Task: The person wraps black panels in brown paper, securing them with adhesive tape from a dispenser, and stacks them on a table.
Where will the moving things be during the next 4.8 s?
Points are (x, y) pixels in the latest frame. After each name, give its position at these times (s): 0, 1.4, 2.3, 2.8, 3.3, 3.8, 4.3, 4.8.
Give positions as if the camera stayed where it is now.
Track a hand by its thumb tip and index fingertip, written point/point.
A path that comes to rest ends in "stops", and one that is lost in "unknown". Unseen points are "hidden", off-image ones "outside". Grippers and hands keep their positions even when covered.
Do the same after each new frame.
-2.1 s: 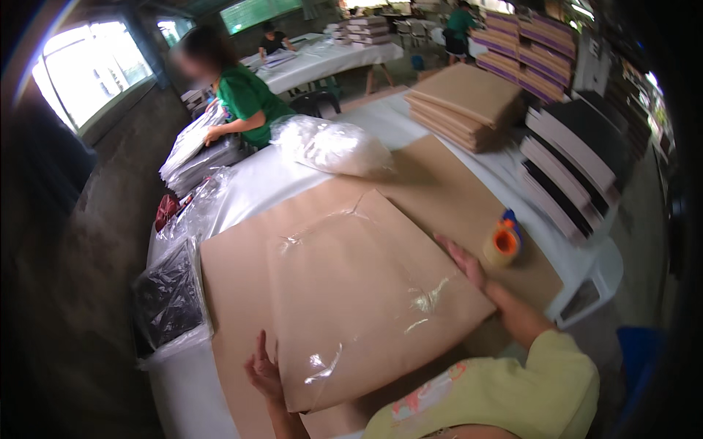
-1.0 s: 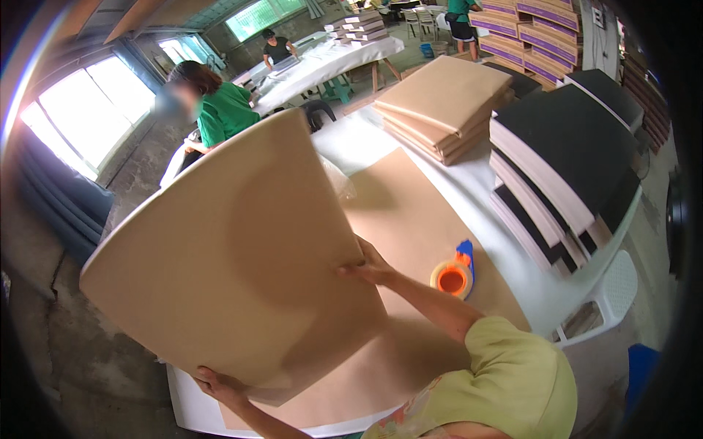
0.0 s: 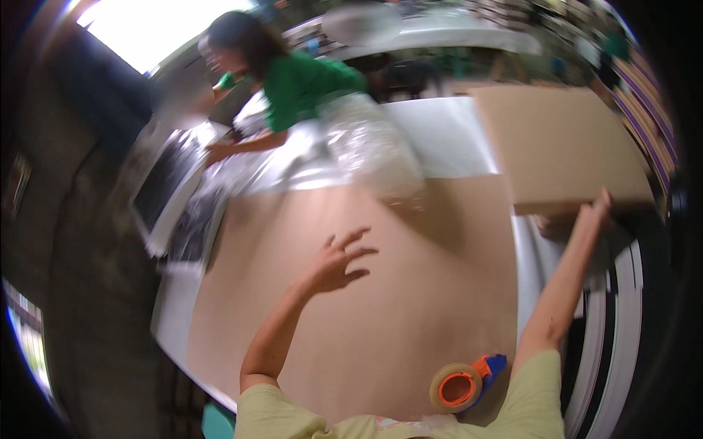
brown paper-wrapped package: (560, 148) (591, 137) stops
black panel in plastic wrap: (176, 187) (183, 236) (159, 253) (159, 233) (149, 267) (160, 294) (234, 307) (234, 317)
clear plastic sheet: hidden hidden hidden (115, 292) (115, 292) (115, 292) (199, 247) (173, 248)
left hand: (362, 271)/(368, 249) (197, 256)/(212, 262) (145, 286)/(154, 278) (108, 245)/(117, 234) (103, 240)/(122, 229) (183, 308)/(173, 285) (197, 265)/(197, 269) (158, 276)/(173, 248)
right hand: (607, 181)/(605, 192) (245, 305)/(250, 286) (164, 265)/(155, 260) (129, 276)/(123, 257) (273, 295)/(304, 249) (341, 397)/(416, 371) (426, 434)/(492, 401) (447, 400)/(489, 381)

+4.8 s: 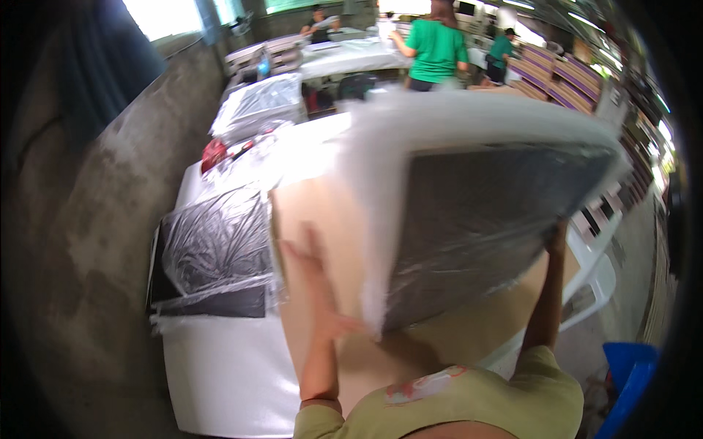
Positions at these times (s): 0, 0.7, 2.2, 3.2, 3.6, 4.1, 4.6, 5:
black panel in plastic wrap: (483, 214) (502, 198) (448, 171) (430, 251) (432, 255) (431, 255) (437, 253) (442, 247)
brown paper sheet: (357, 285) (357, 285) (357, 285) (351, 299) (373, 296) (354, 302) (340, 286) (489, 213)
left hand: (298, 271)/(269, 237) (391, 328)/(344, 273) (381, 292)/(352, 284) (298, 340)/(274, 353) (318, 309)/(311, 314) (288, 329)/(284, 336) (285, 343)/(270, 341) (273, 330)/(253, 327)
right hand: (553, 219)/(554, 207) (533, 219)/(521, 195) (502, 224)/(505, 211) (474, 221)/(475, 230) (470, 222)/(473, 228) stops

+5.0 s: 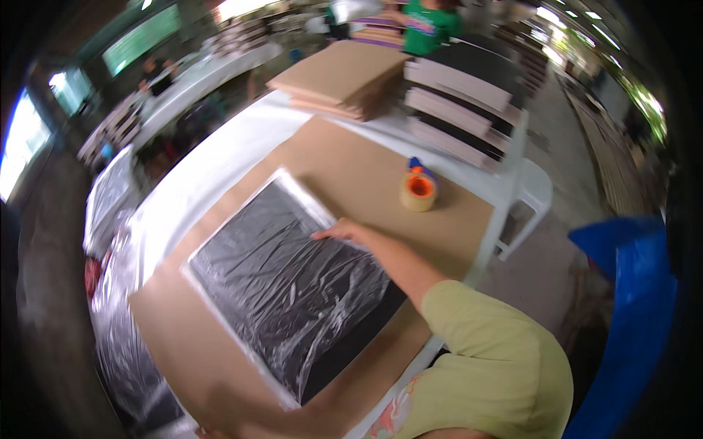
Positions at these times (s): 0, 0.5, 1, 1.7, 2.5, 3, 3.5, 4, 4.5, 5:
black panel in plastic wrap: (291, 283) (293, 283) (331, 247) (331, 245) (322, 238) (329, 239) stops
brown paper sheet: (351, 198) (222, 341) (290, 302) (296, 303) (280, 291) (299, 299) (315, 304) (291, 279) (305, 281) (292, 277)
orange and blue tape dispenser: (418, 188) (418, 188) (418, 188) (418, 188) (418, 188) (417, 190) (240, 301) (233, 406) stops
left hand: (200, 418)/(186, 421) (211, 391)/(192, 380) (347, 289)/(322, 269) (361, 274)/(330, 267) (222, 282)/(211, 286) unknown
right hand: (313, 238)/(332, 233) (312, 240)/(331, 235) (317, 235)/(332, 237) (310, 252)/(332, 204) (321, 257)/(335, 204) (409, 191)/(423, 169) (270, 291)/(256, 273) (338, 249)/(338, 231) (454, 196)/(457, 182) (463, 180)/(463, 171)

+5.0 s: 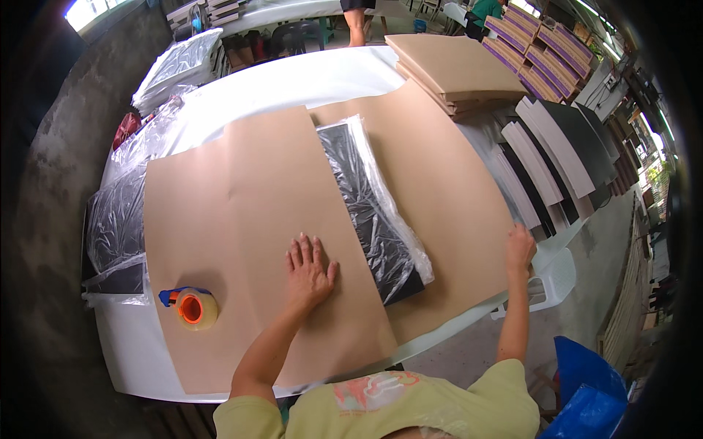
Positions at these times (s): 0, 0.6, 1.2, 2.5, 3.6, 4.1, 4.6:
brown paper sheet: (313, 219) (331, 256) (328, 232) (335, 238) (327, 234) (300, 235) (305, 204)
orange and blue tape dispenser: (192, 306) (192, 306) (192, 306) (192, 306) (192, 306) (245, 161) (272, 166)
left hand: (333, 263)/(313, 238) (328, 271)/(324, 243) (290, 244)/(292, 248) (286, 256)/(287, 260) (304, 241)/(290, 217) (301, 251)/(290, 223) (244, 173)/(243, 153)
right hand: (511, 231)/(515, 224) (352, 313)/(362, 317) (315, 314)/(320, 314) (397, 229)/(406, 231) (214, 298)/(199, 260) (265, 173)/(278, 153) (269, 189)/(285, 175)

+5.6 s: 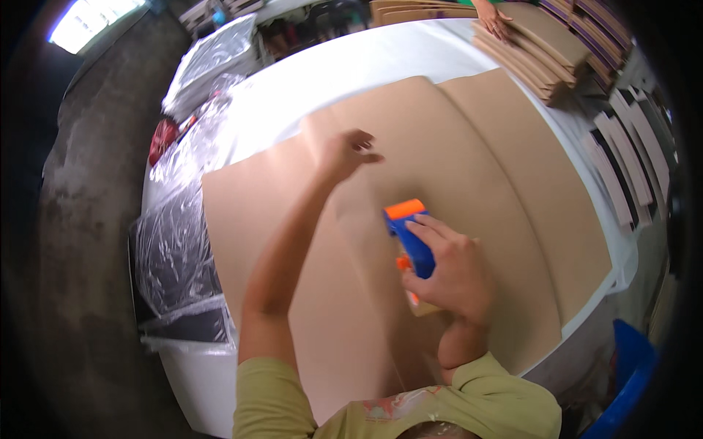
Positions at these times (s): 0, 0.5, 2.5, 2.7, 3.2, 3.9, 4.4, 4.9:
brown paper sheet: (439, 203) (433, 207) (438, 269) (441, 271) (449, 263) (446, 254) (450, 261) (449, 278)
orange and blue tape dispenser: (415, 255) (400, 260) (573, 243) (580, 245) stops
left hand: (379, 157)/(366, 136) (376, 184)/(360, 158) (431, 359)/(443, 333) (433, 359)/(441, 330) (401, 383)/(441, 334) (394, 366)/(424, 353) (407, 368)/(378, 335) (420, 364)/(389, 364)
right hand: (409, 262)/(413, 218) (395, 263)/(400, 242) (588, 241)/(587, 235) (587, 292)/(579, 297) (415, 394)/(424, 386) (559, 357)/(565, 350) (536, 293)/(534, 268) (524, 312)/(541, 283)

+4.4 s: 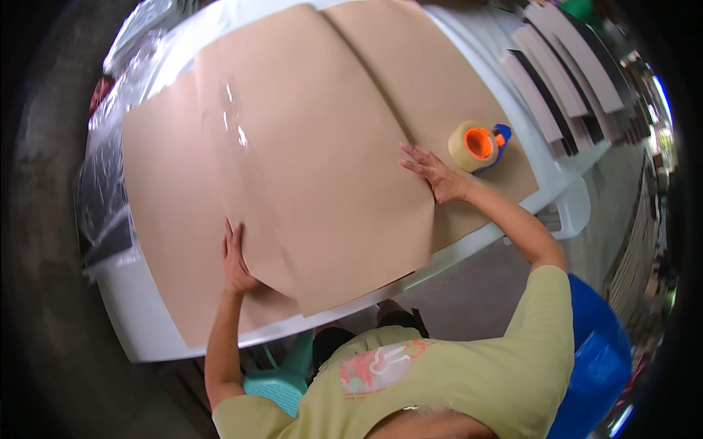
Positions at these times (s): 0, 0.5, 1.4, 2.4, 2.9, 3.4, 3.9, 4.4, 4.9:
brown paper sheet: (319, 159) (320, 188) (324, 194) (308, 174) (311, 160) (329, 123) (311, 121) (298, 123) (305, 122)
left hand: (271, 265)/(236, 226) (290, 266)/(256, 261) (295, 259)/(252, 263) (329, 250)/(305, 201) (331, 241)/(327, 202) (322, 239)/(319, 202) (270, 256)/(271, 229) (287, 242)/(289, 240) (276, 240)/(251, 238)
right hand: (423, 196)/(406, 162) (415, 222)/(428, 186) (410, 257)/(426, 221) (345, 239)/(318, 207) (411, 209)/(387, 187) (399, 230)/(375, 212) (391, 208)/(375, 200) (393, 204)/(391, 197) (389, 194)/(390, 188)

